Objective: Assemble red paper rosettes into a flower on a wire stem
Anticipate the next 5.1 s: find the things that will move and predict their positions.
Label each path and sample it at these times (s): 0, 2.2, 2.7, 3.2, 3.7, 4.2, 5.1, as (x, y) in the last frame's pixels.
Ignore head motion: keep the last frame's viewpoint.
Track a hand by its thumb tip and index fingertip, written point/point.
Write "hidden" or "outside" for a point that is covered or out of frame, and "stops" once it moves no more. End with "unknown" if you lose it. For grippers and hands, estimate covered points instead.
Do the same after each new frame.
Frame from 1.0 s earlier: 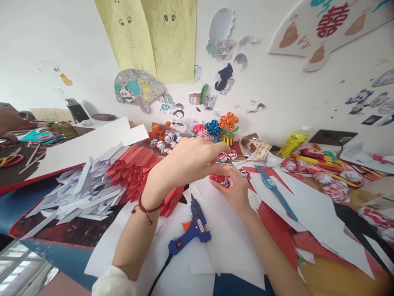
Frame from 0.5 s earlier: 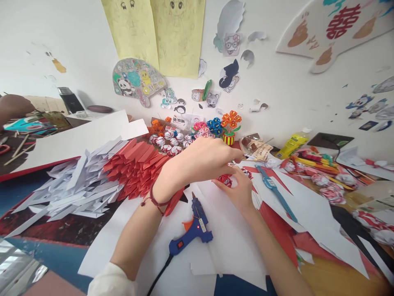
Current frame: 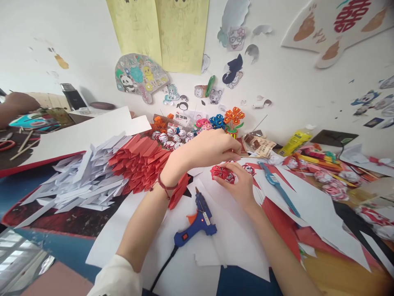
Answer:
red paper flower on a wire stem: (223, 174) (215, 204) (195, 203) (195, 160) (202, 116) (211, 121) (221, 121)
right hand: (216, 176)/(219, 168) (220, 222)/(215, 185) (190, 229)/(194, 188) (192, 169)/(200, 146) (208, 125)/(214, 114) (213, 126)/(216, 118) (211, 130)/(214, 120)

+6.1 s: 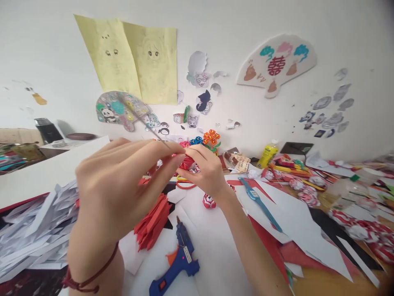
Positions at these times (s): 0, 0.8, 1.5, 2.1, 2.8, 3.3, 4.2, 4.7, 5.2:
red paper flower on a wire stem: (187, 162) (190, 157) (190, 156) (212, 186) (211, 193) (211, 195) (213, 193) stops
left hand: (175, 161)/(180, 157) (177, 157)/(182, 149) (174, 158)/(180, 148) (216, 172)/(208, 159) (216, 182)/(199, 181) (213, 179)/(200, 179) (215, 173)/(211, 177) stops
right hand: (178, 166)/(180, 155) (183, 162)/(185, 151) (185, 159)/(187, 150) (205, 184)/(211, 178) (203, 193)/(208, 188) (203, 195)/(207, 188) (206, 193)/(211, 186) stops

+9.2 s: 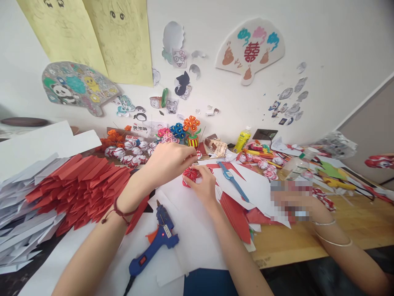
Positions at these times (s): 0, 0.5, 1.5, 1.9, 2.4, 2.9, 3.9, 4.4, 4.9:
left hand: (195, 157)/(190, 160) (195, 156)/(191, 160) (198, 160)/(193, 165) (198, 160)/(195, 163) (200, 159)/(194, 162) (199, 156)/(193, 161) (206, 178)/(205, 179) (202, 177)/(203, 176) (197, 173)/(197, 174)

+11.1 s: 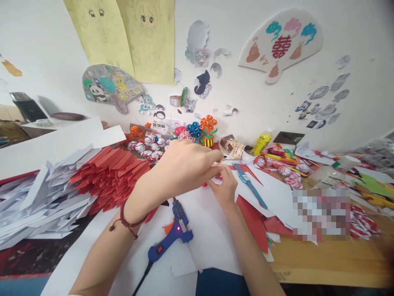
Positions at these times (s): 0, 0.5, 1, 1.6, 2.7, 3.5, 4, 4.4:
left hand: (221, 168)/(214, 168) (218, 171)/(211, 172) (216, 170)/(210, 173) (216, 170)/(210, 175) (222, 172)/(215, 176) (221, 173)/(214, 178) (220, 175)/(216, 176) (223, 169)/(217, 170)

